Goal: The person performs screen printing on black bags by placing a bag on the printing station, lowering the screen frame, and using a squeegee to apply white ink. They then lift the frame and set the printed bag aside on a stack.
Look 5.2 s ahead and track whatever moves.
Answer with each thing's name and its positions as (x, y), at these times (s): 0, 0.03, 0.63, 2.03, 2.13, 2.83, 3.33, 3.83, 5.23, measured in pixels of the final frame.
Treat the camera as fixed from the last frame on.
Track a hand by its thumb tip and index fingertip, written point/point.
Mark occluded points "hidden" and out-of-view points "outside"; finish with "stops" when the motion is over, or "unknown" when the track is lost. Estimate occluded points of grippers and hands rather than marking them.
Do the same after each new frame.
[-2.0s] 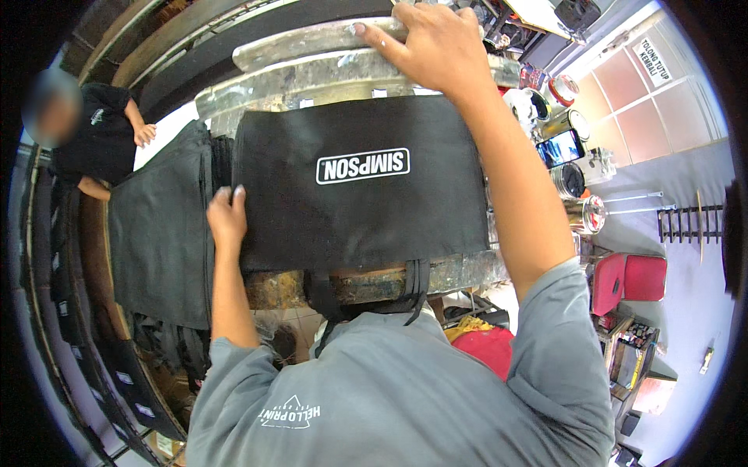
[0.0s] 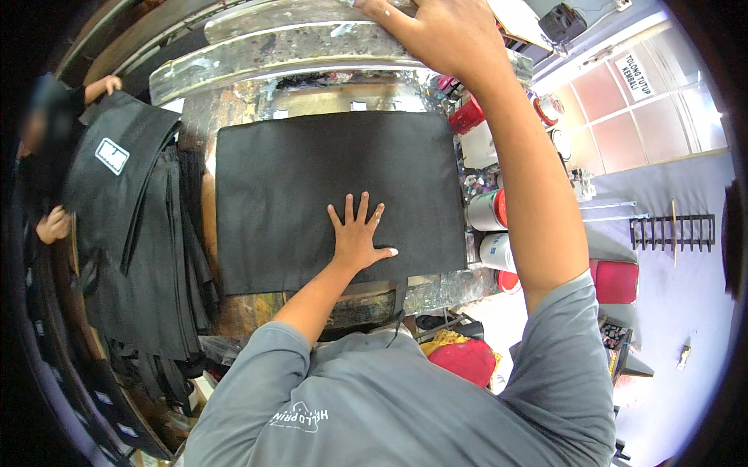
black tote bag: (340, 196) (340, 198) (352, 267) (352, 267) (352, 267) (352, 267) (352, 267) (340, 200) (91, 131)
screen printing frame: (333, 49) (332, 49) (334, 152) (338, 170) (338, 170) (336, 169) (329, 105) (335, 63) (293, 90)
wooden squeegee: (316, 14) (314, 15) (330, 151) (333, 158) (336, 177) (341, 238) (320, 61) (322, 20) (321, 44)
left hand: (395, 254)/(382, 205) (394, 253)/(381, 204) (197, 250)/(250, 215) (320, 168)/(296, 161) (320, 189)/(298, 182) (287, 269)/(258, 246) (232, 191)/(196, 170) (242, 254)/(211, 247) (279, 275)/(270, 271)
right hand: outside/(410, 5) outside/(408, 6) (372, 152)/(392, 121) (367, 165)/(366, 152) (371, 184)/(369, 170) (363, 245)/(376, 225) (369, 64)/(411, 53) (366, 1)/(415, 20) (381, 39)/(423, 38)

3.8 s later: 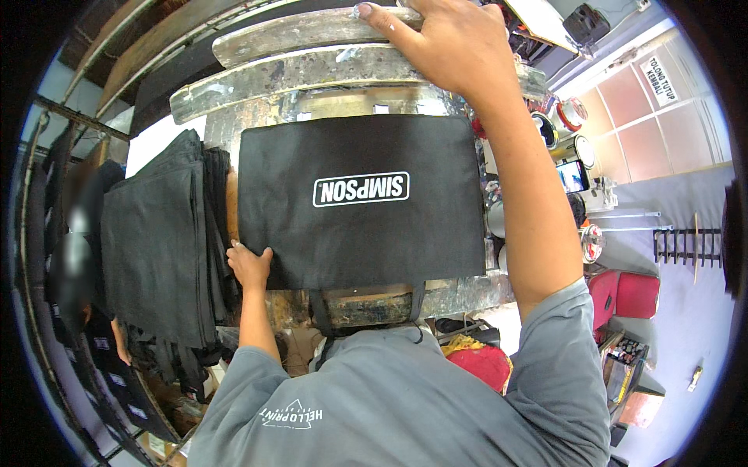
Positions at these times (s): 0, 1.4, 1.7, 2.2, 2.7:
black tote bag: (362, 201) (118, 132) stops
screen printing frame: (348, 70) (312, 95) (320, 96) (314, 89) (305, 74)
wooden squeegee: (333, 29) (337, 51) (344, 52) (336, 45) (324, 32)
left hand: (265, 249)/(235, 241) (298, 271)/(290, 267) (285, 259)/(278, 250) (204, 246)/(187, 244) (222, 230)/(220, 223)
right hand: (373, 9)/(426, 26) (392, 46)/(436, 43) (394, 48)/(441, 49) (390, 44)/(436, 39) (381, 25)/(423, 9)

